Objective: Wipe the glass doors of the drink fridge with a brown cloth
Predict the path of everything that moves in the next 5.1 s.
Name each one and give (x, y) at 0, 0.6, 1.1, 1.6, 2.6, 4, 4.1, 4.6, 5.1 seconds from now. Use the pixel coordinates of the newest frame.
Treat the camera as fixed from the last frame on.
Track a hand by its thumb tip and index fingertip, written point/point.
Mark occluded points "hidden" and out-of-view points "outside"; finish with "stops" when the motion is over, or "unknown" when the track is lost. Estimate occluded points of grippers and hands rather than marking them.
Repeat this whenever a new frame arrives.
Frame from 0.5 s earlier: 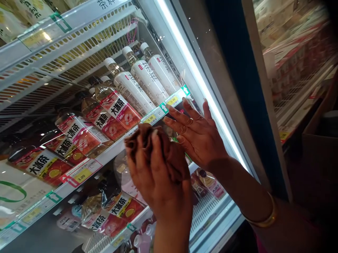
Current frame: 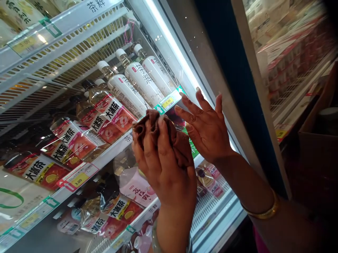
brown cloth: (163, 136) (189, 127) (193, 137) (199, 152) (193, 162) (158, 209) (175, 205) (147, 215) (139, 216)
left hand: (184, 147)/(168, 124) (200, 144)/(196, 119) (207, 152)/(194, 131) (208, 170)/(201, 153) (207, 178)/(202, 161) (181, 211)/(154, 213) (189, 210)/(172, 204) (170, 215)/(142, 215) (165, 224)/(138, 223)
right hand: (189, 124)/(173, 106) (204, 116)/(190, 96) (205, 118)/(191, 99) (209, 128)/(194, 107) (213, 153)/(207, 135) (214, 155)/(208, 134) (213, 155)/(209, 133) (208, 163)/(206, 138) (189, 194)/(175, 182)

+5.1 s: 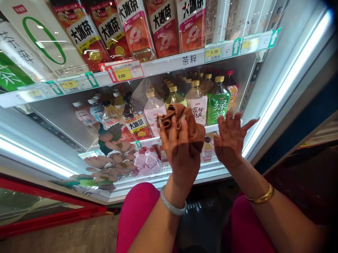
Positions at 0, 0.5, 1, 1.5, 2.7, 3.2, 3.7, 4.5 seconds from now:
brown cloth: (181, 125) (169, 141) (156, 147) (147, 143) (52, 131) (21, 136) (18, 144) outside
left hand: (193, 142)/(190, 124) (179, 151)/(170, 137) (166, 157)/(150, 144) (157, 173)/(151, 142) outside outside outside outside
right hand: (213, 137)/(218, 119) (199, 139)/(200, 123) (178, 152)/(168, 141) (150, 165)/(141, 161) (70, 147)/(30, 142) (46, 147)/(5, 138) (32, 164)/(17, 161) outside

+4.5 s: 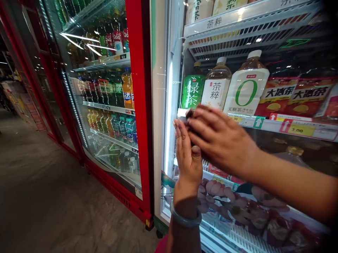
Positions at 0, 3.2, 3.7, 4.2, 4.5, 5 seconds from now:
brown cloth: (196, 121) (233, 112) (182, 88) (154, 69) (148, 97) (151, 105)
left hand: (197, 148)/(179, 120) (235, 165)/(216, 122) (184, 143)/(175, 105) (160, 133)/(154, 104) (151, 130)/(145, 104) (154, 131)/(148, 105)
right hand: (197, 143)/(187, 129) (234, 137)/(219, 130) (185, 107)/(180, 102) (156, 85)/(158, 80) (153, 110)/(149, 107) (158, 117)/(153, 114)

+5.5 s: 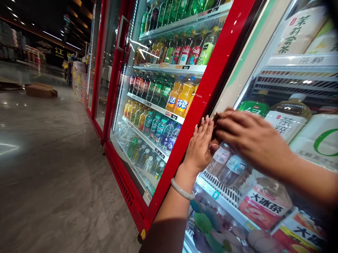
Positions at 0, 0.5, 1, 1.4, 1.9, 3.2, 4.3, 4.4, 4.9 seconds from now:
brown cloth: (220, 124) (215, 156) (214, 154) (245, 101) (303, 28) hidden hidden hidden hidden
left hand: (220, 149)/(213, 118) (222, 159)/(220, 125) (223, 146)/(224, 120) (260, 97)/(246, 78) (315, 22)/(277, 23) unknown
right hand: (222, 139)/(215, 133) (209, 177)/(202, 169) (211, 166)/(204, 168) (230, 118)/(226, 114) (266, 65)/(257, 53) outside unknown

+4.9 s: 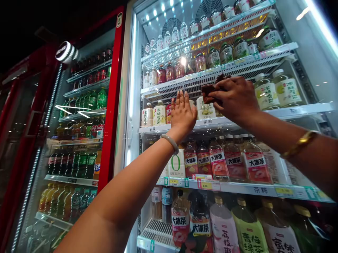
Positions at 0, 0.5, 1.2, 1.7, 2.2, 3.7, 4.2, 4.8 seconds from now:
brown cloth: (215, 90) (240, 84) (263, 88) (300, 88) (337, 87) outside outside outside
left hand: (192, 107)/(187, 92) (225, 105)/(221, 89) (246, 101)/(244, 81) (278, 109)/(278, 84) (306, 105)/(302, 81) outside outside outside
right hand: (210, 103)/(208, 98) (232, 97)/(228, 92) (263, 103)/(249, 101) (296, 99)/(281, 95) (333, 103)/(318, 97) outside outside outside

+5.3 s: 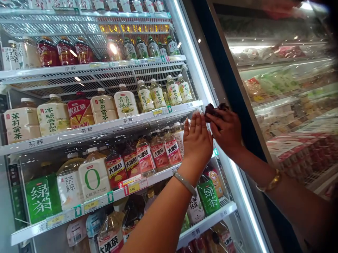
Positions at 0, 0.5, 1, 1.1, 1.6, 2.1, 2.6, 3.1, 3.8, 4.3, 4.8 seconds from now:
brown cloth: (217, 112) (203, 115) (186, 116) (181, 131) (167, 139) (149, 139) (138, 133) (129, 133) (95, 168) (64, 169) (40, 167)
left hand: (207, 132)/(202, 117) (189, 144)/(185, 125) (179, 152)/(173, 131) (174, 153)/(167, 132) (161, 159)/(153, 138) (141, 165)/(135, 144) (136, 171)/(127, 149) (122, 181)/(104, 159) (90, 199)/(73, 169) (52, 205)/(33, 176) (26, 223)/(7, 189)
right hand: (212, 125)/(207, 118) (201, 130)/(196, 121) (186, 132)/(181, 124) (182, 148)/(175, 142) (170, 158)/(163, 153) (152, 152)/(144, 145) (139, 153)/(133, 146) (130, 156)/(122, 149) (93, 198)/(85, 192) (61, 201)/(57, 195) (38, 199)/(37, 191)

